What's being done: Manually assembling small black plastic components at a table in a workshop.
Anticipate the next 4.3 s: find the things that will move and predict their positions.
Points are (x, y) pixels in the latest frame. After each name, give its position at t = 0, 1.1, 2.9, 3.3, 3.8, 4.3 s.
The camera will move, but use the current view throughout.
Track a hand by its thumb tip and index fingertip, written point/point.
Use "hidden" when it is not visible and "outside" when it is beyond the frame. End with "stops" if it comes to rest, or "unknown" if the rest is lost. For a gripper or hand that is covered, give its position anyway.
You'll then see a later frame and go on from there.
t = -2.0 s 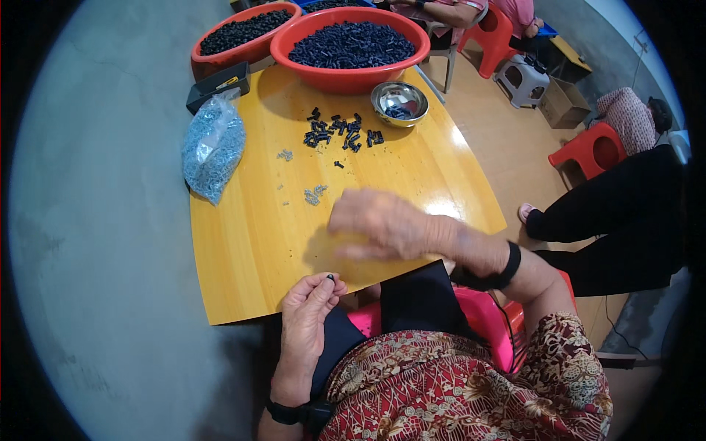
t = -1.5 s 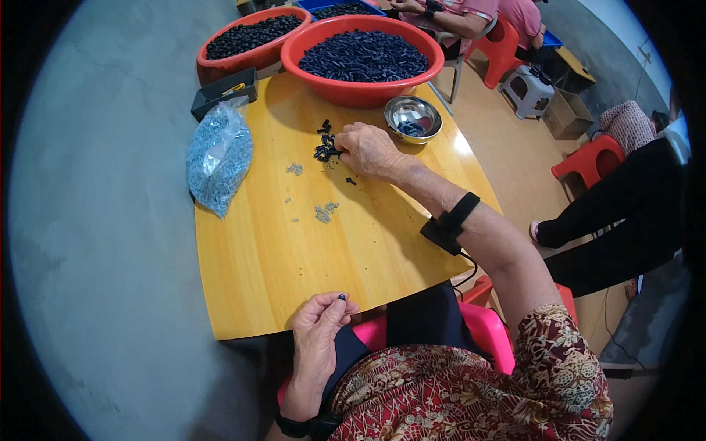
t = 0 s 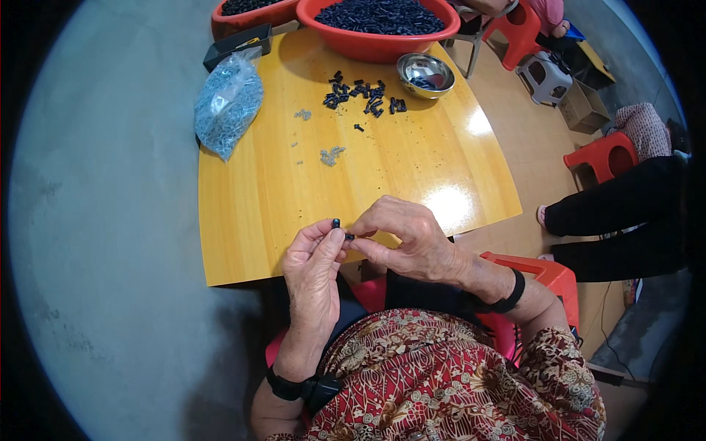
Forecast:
small black plastic sleeve: (335, 224) (349, 232) (359, 238) (361, 236) (367, 241) (368, 240)
small black plastic plunger: (349, 237) (363, 224) (360, 233) (361, 230) (366, 235) (369, 233)
left hand: (335, 235)/(331, 224) (344, 241)/(346, 230) (349, 244)/(356, 235) (348, 239)/(357, 231) (360, 245)/(368, 241) (364, 243)/(371, 238)
right hand: (359, 249)/(362, 235) (379, 225)/(373, 217) (373, 245)/(368, 228) (369, 248)/(365, 222) (376, 245)/(371, 230) (379, 246)/(378, 231)

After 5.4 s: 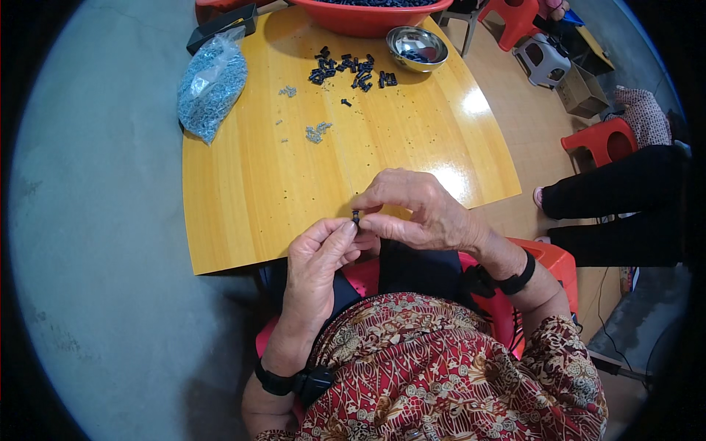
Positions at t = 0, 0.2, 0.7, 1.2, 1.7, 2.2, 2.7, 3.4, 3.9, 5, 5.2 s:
small black plastic sleeve: (355, 222) (359, 224) (357, 222) (357, 223) (361, 225) (361, 227) (355, 229) (355, 230) (354, 232) (338, 260) (335, 260)
left hand: (347, 225)/(360, 227) (351, 226)/(362, 226) (346, 223)/(356, 220) (335, 217)/(355, 219) (346, 224)/(363, 233) (345, 223)/(362, 233) (347, 225)/(355, 226) (349, 234)/(350, 227) (348, 227)/(354, 228) (324, 223)/(361, 223) (318, 219)/(355, 239)
right hand: (368, 230)/(362, 208) (369, 223)/(366, 213) (366, 228)/(366, 200) (362, 236)/(367, 208) (364, 236)/(364, 208) (361, 239)/(372, 215) (360, 240)/(372, 223) (355, 245)/(374, 229) (355, 244)/(373, 222) (338, 275)/(348, 248) (337, 275)/(344, 249)

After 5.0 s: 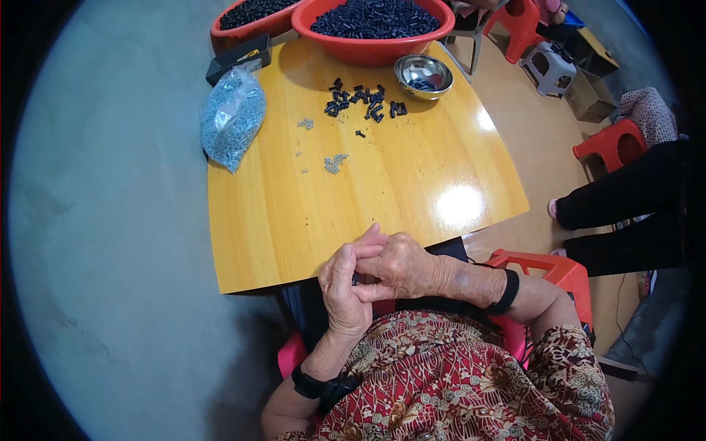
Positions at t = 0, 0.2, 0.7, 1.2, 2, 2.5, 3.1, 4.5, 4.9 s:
small black plastic sleeve: (355, 280) (353, 280) (355, 276) (374, 239) (377, 230) (394, 181) hidden hidden hidden
small black plastic plunger: hidden hidden hidden (374, 231) (377, 220) (394, 171) hidden hidden hidden
left hand: (342, 247)/(377, 247) (337, 244)/(371, 261) (335, 238)/(368, 257) (356, 240)/(371, 246) (352, 235)/(367, 234) (350, 235)/(360, 235) (343, 237)/(353, 238) stops
right hand: (356, 294)/(365, 270) (355, 294)/(361, 271) (354, 292)/(362, 271) (373, 249)/(391, 232) (382, 246)/(379, 218) (399, 192)/(399, 166) (435, 91)/(434, 84) (378, 89)/(377, 86) (378, 111)/(372, 107)

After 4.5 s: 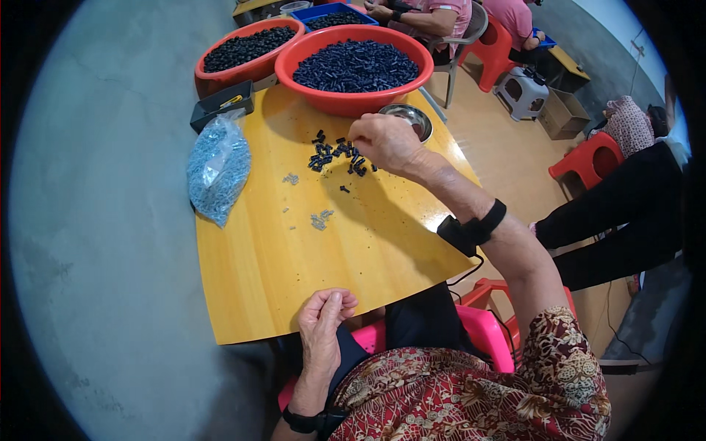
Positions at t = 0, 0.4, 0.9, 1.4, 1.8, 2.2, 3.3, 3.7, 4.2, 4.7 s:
small black plastic sleeve: hidden hidden hidden (359, 304) (354, 307) (354, 309) (340, 302) (332, 299) (311, 296) (341, 311)
tiny metal spring: (286, 211) (286, 211) (286, 211) (286, 211) (286, 211) (286, 211) hidden hidden (339, 293) (353, 299)
left hand: (335, 294)/(344, 293) (335, 294)/(346, 294) (322, 293)/(329, 288) (347, 306)/(349, 297) (341, 310)/(345, 300) (345, 312)/(349, 305) (336, 307)/(338, 301) (327, 305)/(329, 299) (306, 302)/(306, 293) (339, 316)/(335, 306)
right hand: (360, 142)/(359, 140) (359, 161)/(354, 157) (351, 244)/(348, 235) (366, 312)/(358, 299) (370, 315)/(366, 304) (370, 317)/(366, 304) (295, 202)/(293, 196) (293, 213)/(296, 209) (346, 295)/(342, 286) (362, 299)/(351, 292)

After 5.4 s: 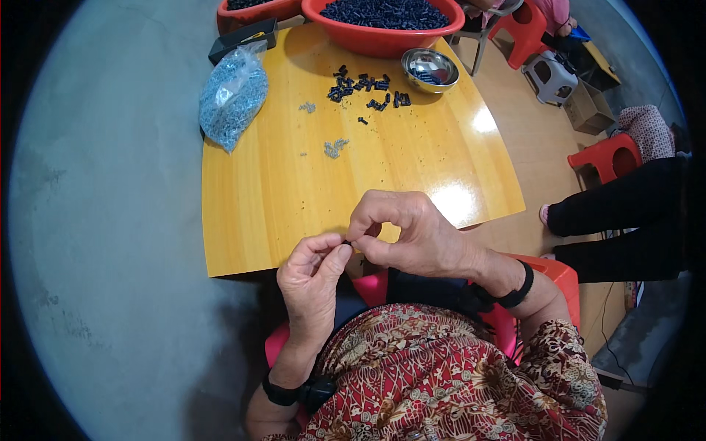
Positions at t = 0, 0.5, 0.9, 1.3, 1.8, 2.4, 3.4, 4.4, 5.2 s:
small black plastic sleeve: (346, 244) (346, 235) (351, 239) (353, 237) hidden hidden (338, 235) (333, 232) (328, 232)
left hand: (345, 249)/(340, 237) (336, 242)/(341, 233) (341, 246)/(347, 236) (342, 241)/(352, 232) (345, 243)/(358, 237) (346, 238)/(357, 234) (340, 241)/(337, 235) (335, 237)/(333, 233) (329, 237)/(328, 233)
right hand: (360, 243)/(356, 237) (368, 239)/(363, 222) (365, 249)/(360, 235) (365, 250)/(363, 232) (366, 251)/(367, 236) (363, 249)/(363, 235) (376, 119)/(377, 107) (372, 102)/(373, 102) (396, 140)/(387, 115)

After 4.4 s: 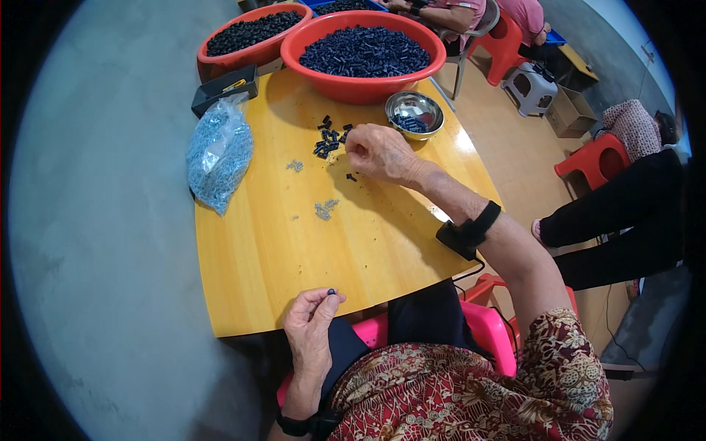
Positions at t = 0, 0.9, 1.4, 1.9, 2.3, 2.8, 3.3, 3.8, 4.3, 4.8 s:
small black plastic sleeve: (331, 292) (327, 292) (328, 292) (322, 292) (307, 289) (310, 291) (312, 291) (313, 291) (282, 267) (307, 259)
small black plastic sleeve: hidden hidden hidden hidden hidden (327, 153) (300, 173) (300, 173) (300, 173) hidden
small pile of black plastic parts: (332, 139) (332, 139) (332, 139) (332, 139) (332, 139) (353, 135) (329, 137) stops
left hand: (334, 298)/(331, 293) (329, 298)/(327, 293) (329, 297)/(327, 292) (323, 296)/(323, 291) (306, 295)/(307, 291) (310, 296)/(310, 293) (313, 296)/(312, 293) (314, 297)/(312, 292) (281, 271)/(284, 266) (280, 187)/(283, 187)
right hand: (357, 155)/(359, 154) (385, 197)/(374, 170) (377, 204)/(357, 193) (372, 263)/(362, 225) (377, 278)/(361, 253) (328, 183)/(331, 146) (353, 183)/(349, 156) (338, 132)/(337, 130) (344, 160)/(345, 157) (376, 217)/(367, 212)

